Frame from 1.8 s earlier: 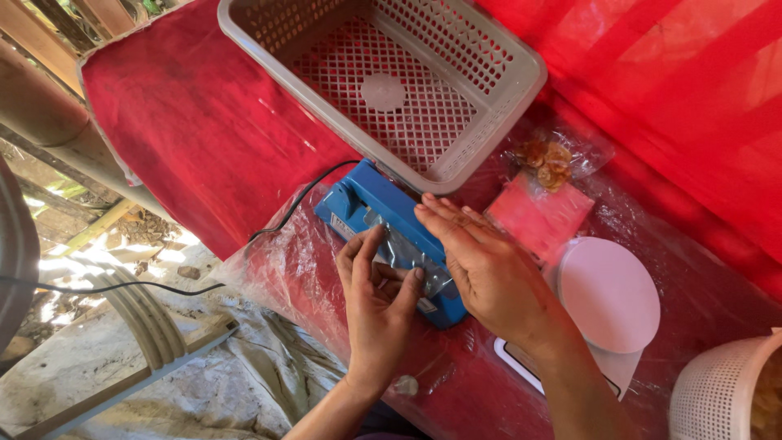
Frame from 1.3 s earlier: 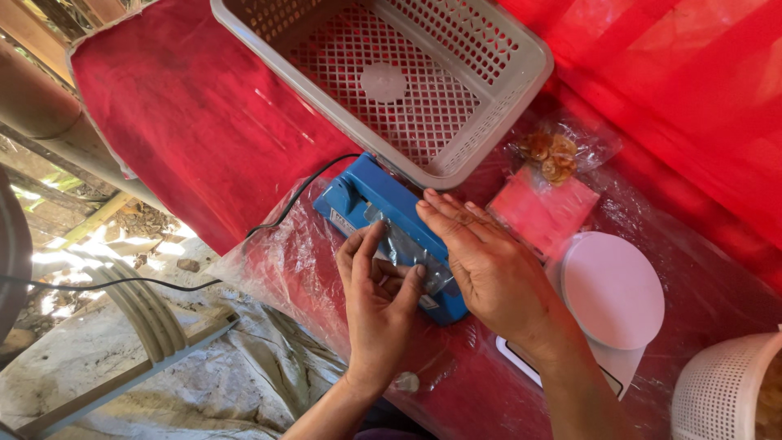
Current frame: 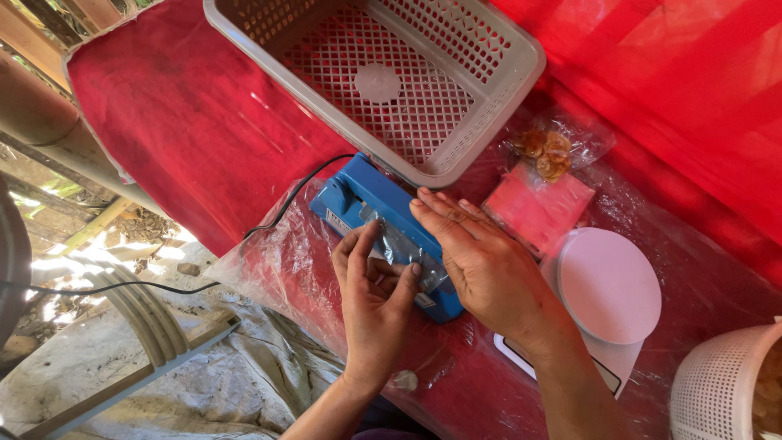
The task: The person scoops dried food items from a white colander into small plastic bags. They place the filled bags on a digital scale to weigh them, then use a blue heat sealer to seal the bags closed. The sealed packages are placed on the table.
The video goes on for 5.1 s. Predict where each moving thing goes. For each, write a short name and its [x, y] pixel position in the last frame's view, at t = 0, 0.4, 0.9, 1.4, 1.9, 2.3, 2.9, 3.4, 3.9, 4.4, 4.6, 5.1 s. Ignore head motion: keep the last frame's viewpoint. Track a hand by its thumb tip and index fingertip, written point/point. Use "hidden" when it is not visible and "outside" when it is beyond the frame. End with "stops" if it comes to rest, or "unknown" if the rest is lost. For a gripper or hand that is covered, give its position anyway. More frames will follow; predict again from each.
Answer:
small clear bag of dried food: [406, 249] [406, 249] [405, 249] [406, 251] [431, 253] [558, 297] [673, 243] [681, 247] [666, 237] [661, 232] [661, 236] [680, 253]
left hand: [418, 269]/[378, 221] [418, 269]/[378, 220] [418, 269]/[378, 221] [415, 268]/[377, 222] [442, 269]/[411, 223] [570, 317]/[595, 264] [656, 251]/[651, 233] [663, 241]/[667, 237] [667, 233]/[664, 232] [648, 221]/[652, 217] [649, 219]/[654, 229] [648, 219]/[646, 209]
right hand: [446, 245]/[420, 205] [445, 245]/[420, 205] [446, 246]/[421, 204] [445, 247]/[419, 201] [536, 178]/[513, 149] [571, 293]/[542, 244] outside/[779, 214] [703, 264]/[690, 245] [673, 252]/[660, 232] [694, 250]/[677, 225] [685, 244]/[671, 228] [771, 248]/[748, 244]

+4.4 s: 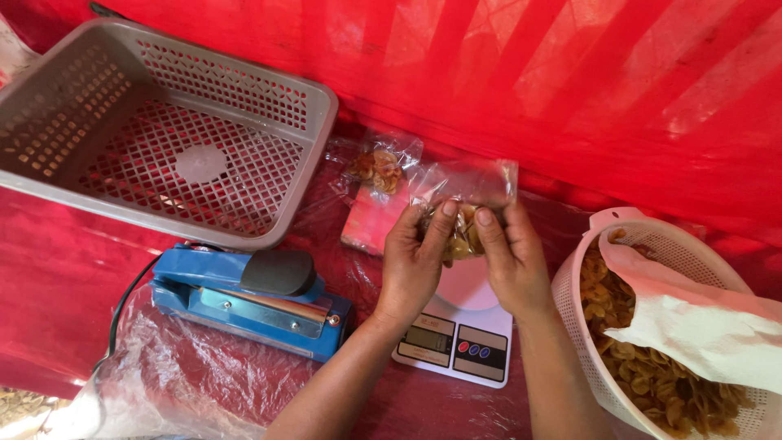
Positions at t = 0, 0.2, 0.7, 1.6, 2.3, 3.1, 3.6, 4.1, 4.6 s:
small clear bag of dried food: [463, 213] [465, 216] [481, 224] [484, 228] [475, 251] [327, 285] [289, 295] [284, 299] [280, 301]
left hand: [448, 208]/[457, 202] [447, 207]/[460, 211] [444, 207]/[441, 199] [446, 216]/[438, 173] [441, 249]/[461, 224] [307, 317]/[279, 281] [280, 317]/[240, 289] stops
right hand: [487, 219]/[472, 202] [481, 215]/[472, 206] [536, 196]/[523, 198] [491, 237]/[494, 215] [513, 233]/[497, 230] [306, 242]/[301, 244] [292, 250]/[289, 262] [315, 229]/[317, 216] [199, 255]/[177, 225]

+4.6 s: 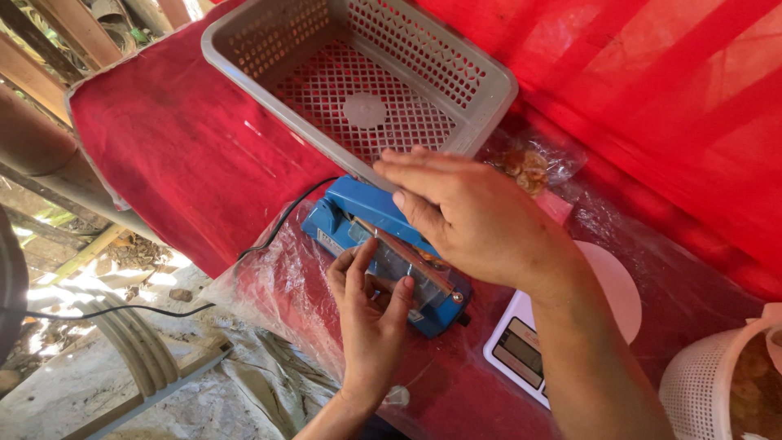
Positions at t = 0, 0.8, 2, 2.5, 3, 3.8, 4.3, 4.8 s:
right hand: [395, 194]/[379, 160] [418, 241]/[396, 208] stops

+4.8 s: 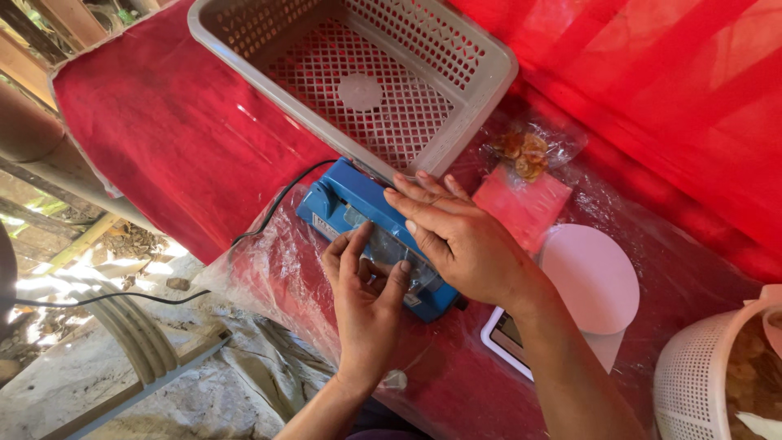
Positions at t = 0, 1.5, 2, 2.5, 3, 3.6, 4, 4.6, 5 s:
blue heat sealer with lever arm: [379, 218] [397, 225] stops
small clear bag of dried food: [390, 249] [634, 264] [663, 218] [653, 220] [645, 207] [645, 213] [643, 217] [634, 222] [629, 238]
left hand: [408, 266]/[368, 223] [635, 226]/[606, 158] [627, 234]/[614, 220] [628, 231]/[624, 211] [618, 199]/[634, 196] [622, 212]/[627, 205] [613, 204]/[623, 212] [597, 196]/[606, 209] [630, 221]/[630, 214]
right hand: [410, 228]/[389, 192] [664, 247]/[652, 239] [726, 234]/[716, 208] [729, 207]/[724, 193] [652, 238]/[637, 211] [653, 229]/[627, 213] [669, 227]/[642, 221] [665, 225]/[638, 220] [676, 226]/[660, 223]

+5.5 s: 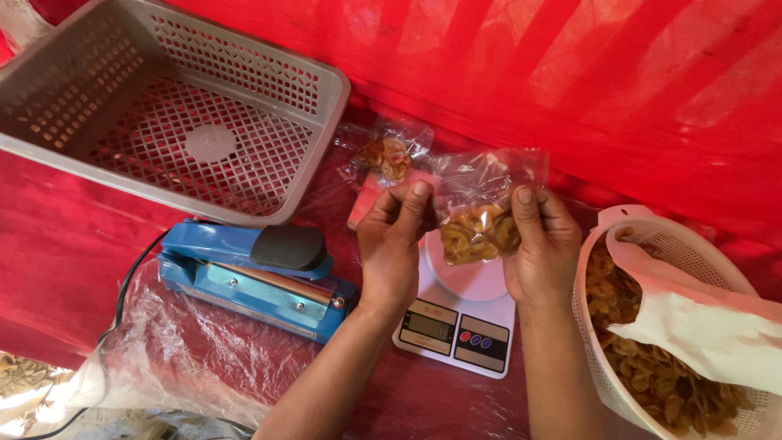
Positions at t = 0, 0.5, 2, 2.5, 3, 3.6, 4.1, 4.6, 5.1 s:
small clear bag of dried food: [483, 213] [483, 205] [456, 224] [458, 241] [364, 263] [295, 283] [291, 286] stops
left hand: [420, 184]/[430, 192] [436, 199]/[446, 202] [420, 213]/[423, 217] [446, 237]/[459, 216] [351, 293]/[339, 257] [298, 308]/[248, 273] [287, 307]/[245, 276] stops
right hand: [525, 193]/[517, 193] [543, 187]/[533, 192] [486, 243]/[456, 223] [478, 230]/[472, 212] [354, 232]/[344, 224] [302, 237]/[291, 245] [305, 239]/[300, 252] [340, 207]/[341, 180] [187, 234]/[162, 189]

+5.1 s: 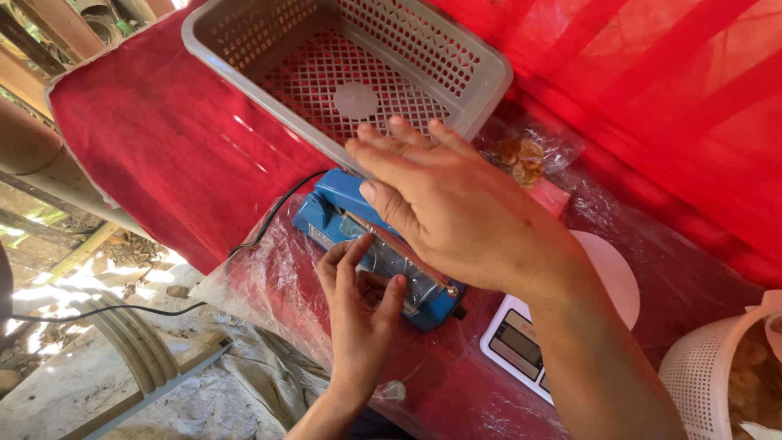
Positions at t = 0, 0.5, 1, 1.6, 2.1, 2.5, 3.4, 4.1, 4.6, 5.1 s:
small clear bag of dried food: [401, 264] [390, 258] stops
right hand: [367, 189]/[351, 138] [401, 232]/[369, 195] [409, 239]/[371, 197] [411, 247]/[371, 202] stops

